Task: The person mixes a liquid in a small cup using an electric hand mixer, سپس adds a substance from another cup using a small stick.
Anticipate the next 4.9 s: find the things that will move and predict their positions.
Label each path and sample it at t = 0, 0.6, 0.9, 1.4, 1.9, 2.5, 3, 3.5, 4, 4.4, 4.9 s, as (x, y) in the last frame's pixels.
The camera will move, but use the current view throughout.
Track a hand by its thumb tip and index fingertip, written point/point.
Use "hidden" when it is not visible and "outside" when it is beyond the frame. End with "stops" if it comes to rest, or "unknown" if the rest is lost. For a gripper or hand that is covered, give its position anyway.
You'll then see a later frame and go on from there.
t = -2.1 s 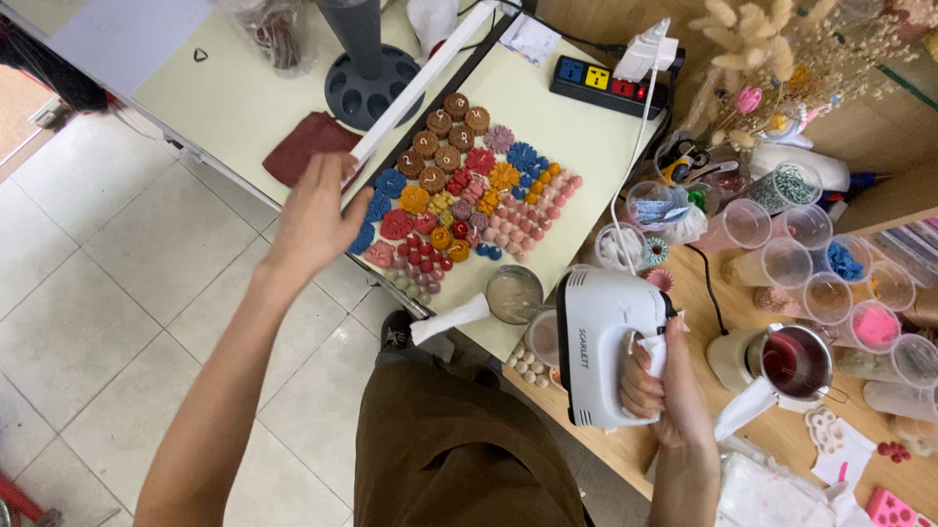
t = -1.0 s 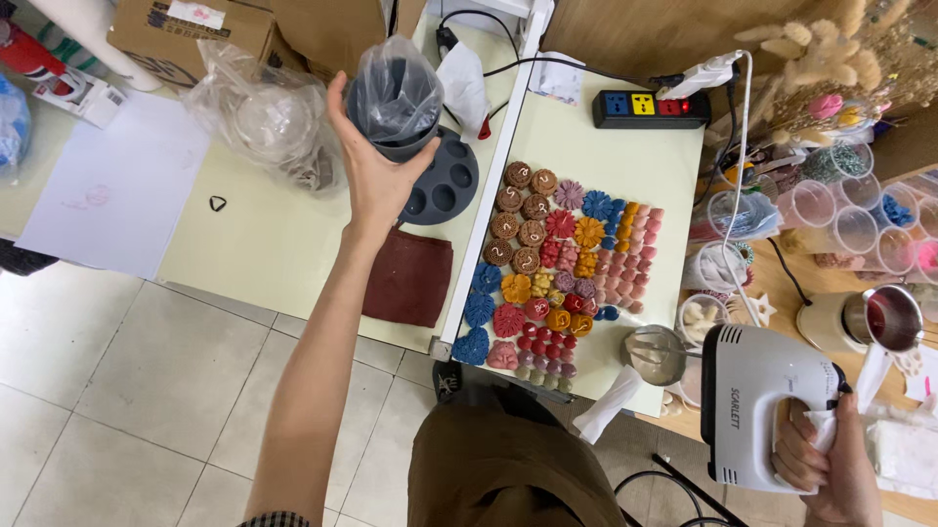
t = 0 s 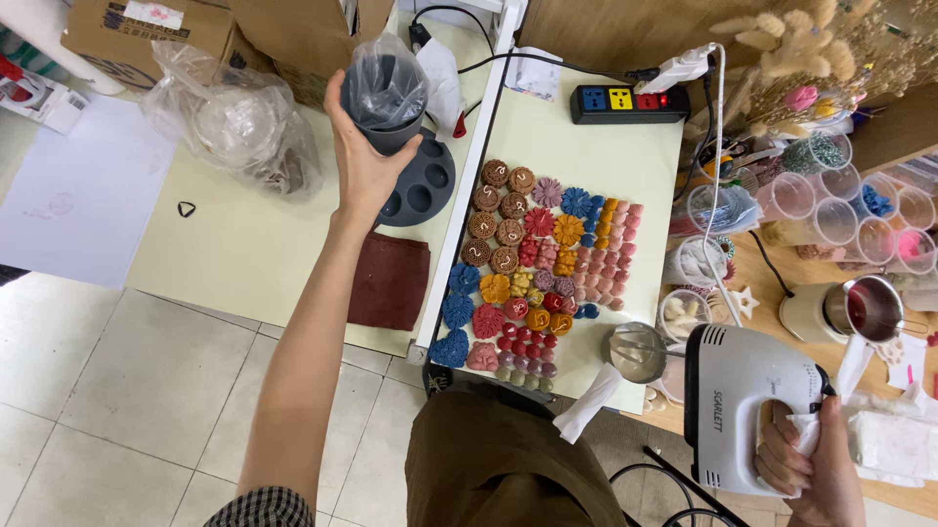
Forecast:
white electric hand mixer: (749, 404) (748, 420) (746, 417) (743, 395) (760, 381) (741, 390) (738, 393) (735, 394) stops
gray conical piping bag stand: (399, 141) (396, 150) (376, 154) (357, 259) (345, 260) stops
clear plastic piping bag: (385, 82) (384, 92) (366, 94) (339, 225) (327, 222) (344, 230) (342, 228) (346, 237) (337, 229) (332, 224) (331, 222)
left hand: (420, 137)/(342, 69) (391, 208)/(368, 167) (379, 217)/(344, 174) (382, 301)/(338, 289) (311, 268)/(278, 239) (330, 214)/(334, 189) (329, 213)/(304, 186) (342, 217)/(353, 202) (334, 220)/(321, 193) (323, 232)/(303, 177) (354, 258)/(338, 227)
right hand: (833, 402)/(792, 442) (836, 420)/(792, 458) (834, 417)/(793, 457) (830, 385)/(794, 433) (847, 380)/(807, 422) (827, 381)/(789, 429) (826, 382)/(788, 432) (819, 385)/(784, 432) (816, 384)/(780, 431) (811, 381)/(778, 430) (812, 376)/(776, 423)

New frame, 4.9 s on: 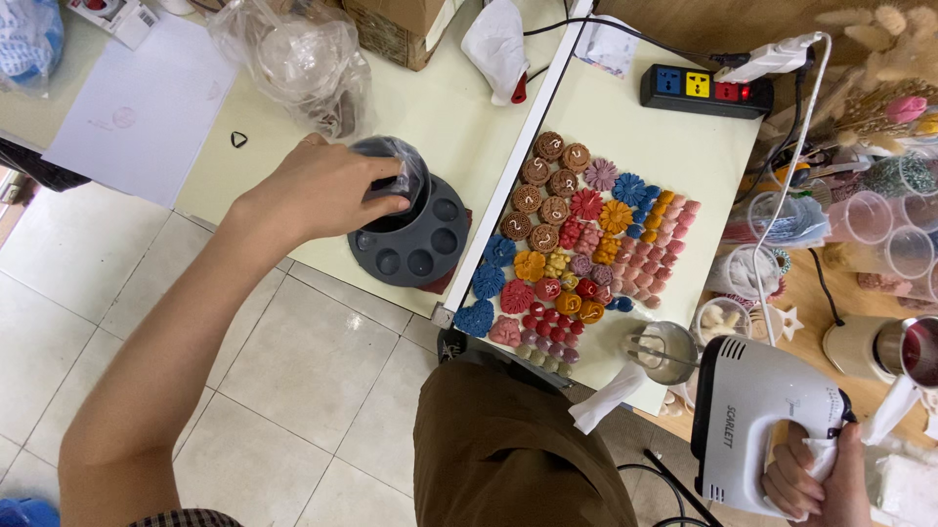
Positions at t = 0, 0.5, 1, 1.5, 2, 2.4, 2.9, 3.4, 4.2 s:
white electric hand mixer: (764, 422) (760, 420) (755, 422) (753, 426) (753, 427) (754, 427) (760, 429) (751, 430) (773, 442)
left hand: (408, 209)/(396, 175) (376, 165)/(386, 174) (393, 200)/(394, 167) (372, 192)/(374, 190) (370, 188)/(372, 199) (335, 119)/(339, 112) (344, 160)/(344, 143) (333, 161)/(335, 135) (590, 369)/(579, 341)
right hand: (862, 427)/(807, 466) (857, 428)/(804, 463) (847, 433)/(797, 466) (842, 437)/(791, 469) (843, 439)/(791, 470) (849, 439)/(797, 473) (854, 441)/(801, 475) (846, 445)/(794, 480) (872, 465)/(816, 498)

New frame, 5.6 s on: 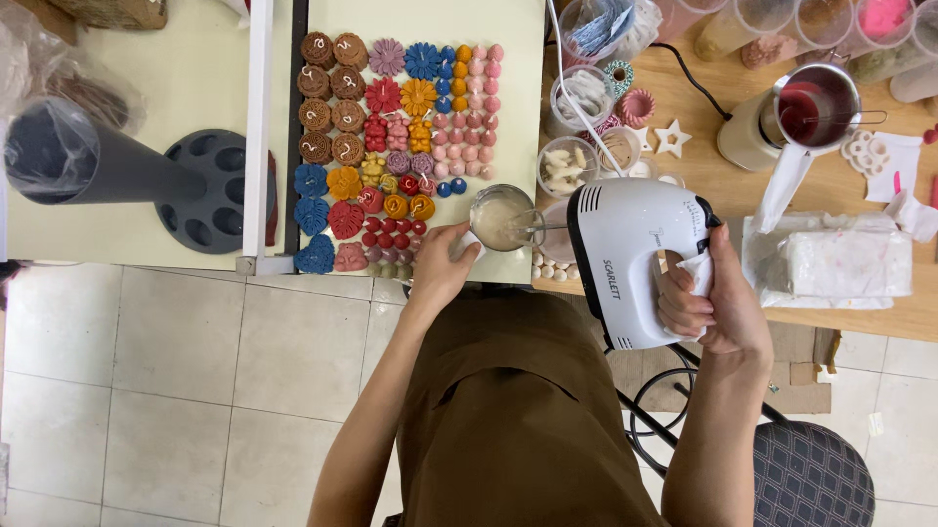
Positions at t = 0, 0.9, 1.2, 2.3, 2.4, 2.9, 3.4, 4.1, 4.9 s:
white electric hand mixer: (640, 256) (651, 259) (639, 251) (559, 230) (556, 228) (571, 229) (584, 231) (600, 245) (644, 240)
small metal cup with paper-wrapped handle: (503, 218) (506, 219) (506, 219) (506, 216) (507, 213) (522, 197) (532, 189) (533, 183) (524, 182)
left hand: (477, 248)/(466, 225) (502, 255)/(468, 228) (484, 284)/(450, 250) (491, 258)/(502, 279) (500, 260)/(506, 279) (526, 253)/(514, 269) (533, 247)/(521, 259) (529, 236)/(516, 254) (491, 223)/(491, 264)
right hand: (725, 228)/(692, 289) (732, 230)/(701, 291) (721, 224)/(686, 287) (627, 201)/(586, 257) (626, 203)/(584, 258) (649, 218)/(591, 269) (657, 228)/(602, 280) (674, 244)/(636, 303) (737, 247)/(688, 300)

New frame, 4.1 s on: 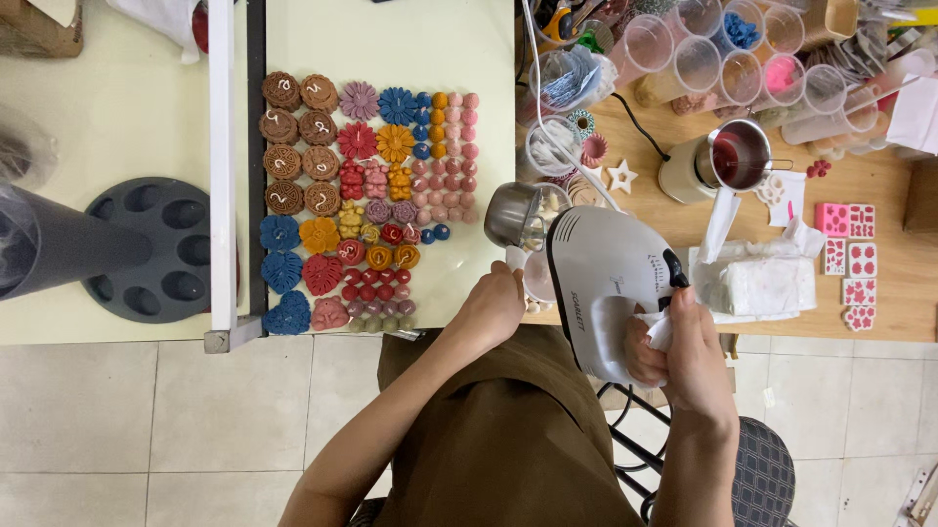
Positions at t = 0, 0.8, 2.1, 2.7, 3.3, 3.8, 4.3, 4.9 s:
white electric hand mixer: (613, 287) (647, 277) (628, 261) (629, 243) (619, 228) (612, 241) (629, 244) (614, 244)
small metal cup with paper-wrapped handle: (522, 217) (522, 221) (507, 217) (508, 187) (512, 181) (514, 173) stops
left hand: (520, 270)/(504, 287) (489, 263)/(487, 303) (511, 279)/(512, 297) (500, 247)/(497, 266) (503, 241)/(499, 259) (504, 235)/(502, 249) stops
right hand: (689, 288)/(653, 342) (737, 284)/(691, 332) (714, 256)/(670, 307) (715, 248)/(668, 297) (704, 251)/(657, 297) (706, 251)/(658, 299) (722, 253)/(669, 302) (712, 259)/(661, 297)

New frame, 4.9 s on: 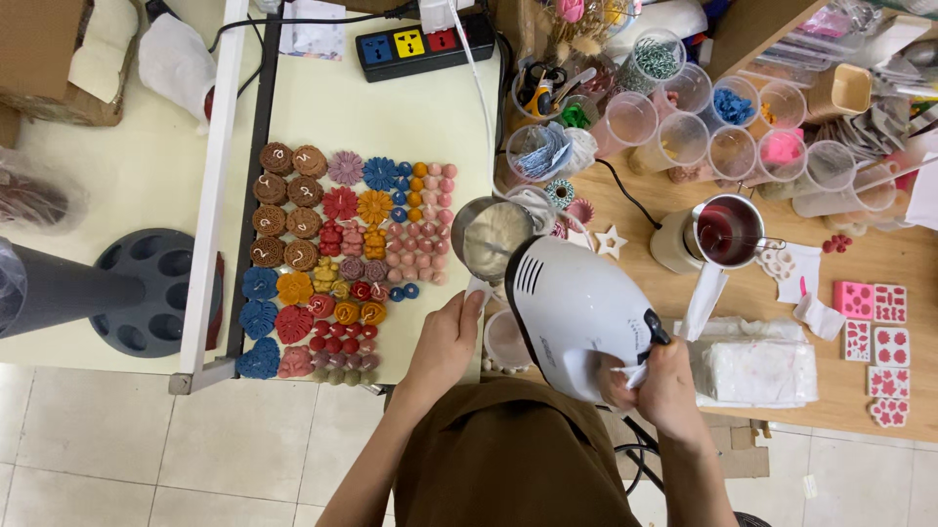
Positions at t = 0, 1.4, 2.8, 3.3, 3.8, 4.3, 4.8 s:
white electric hand mixer: (577, 316) (583, 320) (585, 302) (583, 326) (595, 301) (590, 329) (600, 313)

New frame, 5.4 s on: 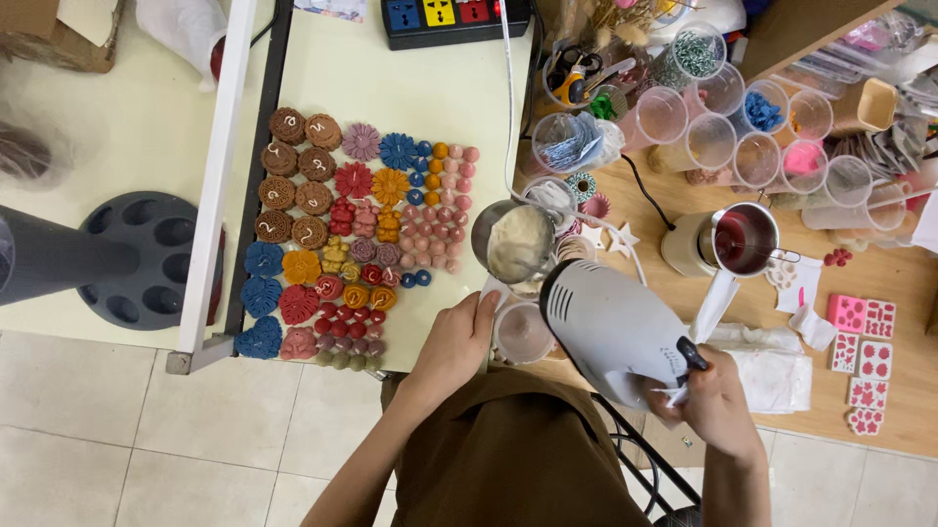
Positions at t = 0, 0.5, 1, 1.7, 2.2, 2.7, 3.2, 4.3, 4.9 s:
white electric hand mixer: (616, 331) (625, 306) (618, 330) (615, 330) (624, 309) (620, 326) (617, 307) (617, 318) (612, 317)
left hand: (495, 296)/(488, 317) (500, 297)/(494, 318) (496, 294)/(490, 319) (497, 295)/(491, 320) (497, 296)/(492, 318) (494, 294)/(489, 317) (494, 294)/(487, 317) (483, 288)/(481, 301) (483, 288)/(481, 299)
right hand: (707, 367)/(656, 383) (719, 358)/(668, 378) (722, 366)/(668, 381) (714, 365)/(665, 378) (711, 356)/(661, 373) (715, 357)/(665, 377) (701, 345)/(657, 373) (718, 345)/(657, 381) (711, 350)/(651, 381)

